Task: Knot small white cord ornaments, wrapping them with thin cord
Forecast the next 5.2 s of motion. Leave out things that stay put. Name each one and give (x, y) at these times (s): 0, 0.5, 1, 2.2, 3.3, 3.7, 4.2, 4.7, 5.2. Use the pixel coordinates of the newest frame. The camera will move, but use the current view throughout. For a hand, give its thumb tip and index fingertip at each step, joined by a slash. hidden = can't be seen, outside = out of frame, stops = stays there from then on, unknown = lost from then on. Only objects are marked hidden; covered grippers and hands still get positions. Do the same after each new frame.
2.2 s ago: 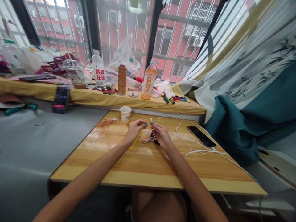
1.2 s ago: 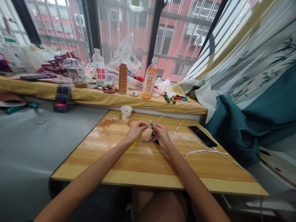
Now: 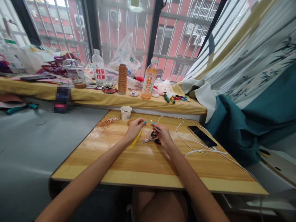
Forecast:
left hand: (146, 122)/(146, 124) (143, 124)/(149, 118) (148, 126)/(150, 126) (148, 130)/(151, 128) (147, 125)/(146, 121) (147, 124)/(148, 120) (146, 125)/(150, 120) (145, 126)/(148, 123) (148, 126)/(150, 127)

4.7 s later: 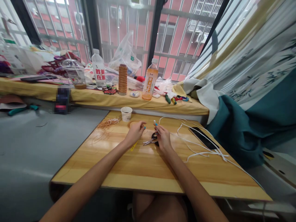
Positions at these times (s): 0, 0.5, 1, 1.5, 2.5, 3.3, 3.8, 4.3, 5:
small white cord ornament wrapped with thin orange cord: (155, 125) (150, 126) (151, 128) (150, 131) (150, 132) (149, 131) (149, 130) (148, 132) (147, 132)
left hand: (145, 128)/(148, 125) (148, 128)/(151, 129) (148, 131)/(151, 133) (146, 134)/(146, 136) (149, 136)/(150, 137) (143, 130)/(152, 136) (148, 132)/(151, 133) (147, 132)/(149, 132) (145, 132)/(146, 131)
right hand: (156, 126)/(154, 125) (152, 127)/(150, 127) (153, 127)/(151, 130) (151, 132)/(149, 132) (151, 132)/(149, 131) (150, 131)/(149, 130) (151, 132)/(150, 130) (150, 132)/(148, 132) (148, 133)/(148, 134)

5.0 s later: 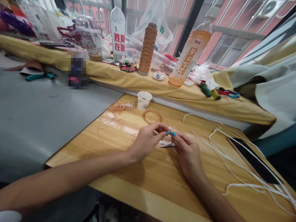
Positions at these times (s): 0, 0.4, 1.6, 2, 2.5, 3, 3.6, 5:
left hand: (168, 132)/(169, 131) (167, 131)/(171, 130) (167, 134)/(172, 132) (167, 133)/(173, 131) (168, 134)/(173, 132) (166, 137)/(171, 133) (167, 136)/(170, 137) (165, 138)/(169, 137)

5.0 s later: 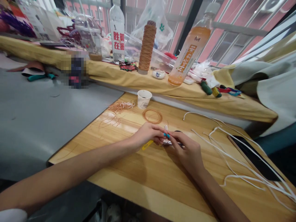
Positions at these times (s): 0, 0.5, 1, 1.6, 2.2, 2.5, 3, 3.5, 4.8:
small white cord ornament wrapped with thin orange cord: (166, 131) (167, 132) (170, 134) (169, 133) (167, 131) (168, 131) (171, 129) (169, 132) (175, 138)
left hand: (165, 136)/(169, 135) (168, 136)/(170, 135) (168, 137)/(170, 135) (169, 135)/(169, 133) (166, 136)/(170, 135) (164, 134)/(169, 133) (163, 128)/(167, 126) (166, 131)/(166, 132) (163, 132)/(162, 135)
right hand: (170, 137)/(165, 136) (170, 134)/(169, 137) (172, 133)/(170, 136) (172, 132)/(169, 134) (170, 133)/(171, 131) (170, 133)/(169, 128) (175, 133)/(176, 128) (171, 137)/(170, 129) (174, 136)/(171, 130)

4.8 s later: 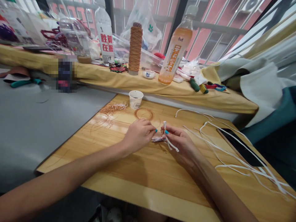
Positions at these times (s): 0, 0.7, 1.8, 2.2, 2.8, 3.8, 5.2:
small white cord ornament wrapped with thin orange cord: (166, 135) (168, 132) (168, 135) (167, 135) (166, 136) (162, 132) (160, 131)
left hand: (155, 130)/(155, 133) (161, 132)/(160, 124) (159, 133)/(157, 130) (157, 127)/(156, 129) (158, 137)/(161, 134) (158, 128)/(162, 126) (157, 126)/(159, 127)

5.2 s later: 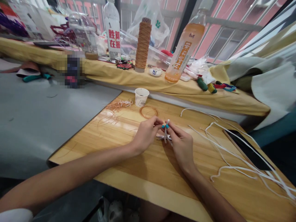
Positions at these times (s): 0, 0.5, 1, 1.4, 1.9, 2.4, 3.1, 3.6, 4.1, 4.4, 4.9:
small white cord ornament wrapped with thin orange cord: (166, 129) (167, 130) (166, 129) (166, 128) (162, 129) (164, 131) (167, 130) (167, 132) (167, 133) (163, 135) (162, 136)
left hand: (162, 125)/(165, 126) (163, 124)/(167, 125) (162, 125)/(165, 126) (162, 125)/(166, 127) (162, 126)/(164, 129) (163, 128)/(165, 130) (160, 128)/(164, 131) (159, 131)/(165, 134) (162, 131)/(167, 133) (160, 129)/(164, 131) (160, 131)/(158, 131)
right hand: (168, 127)/(166, 120) (168, 125)/(167, 119) (167, 126)/(164, 121) (168, 126)/(167, 125) (165, 130)/(161, 127) (167, 130)/(163, 130) (174, 128)/(171, 128) (170, 129)/(169, 129) (170, 128)/(164, 125) (168, 133)/(163, 135) (167, 133)/(165, 134)

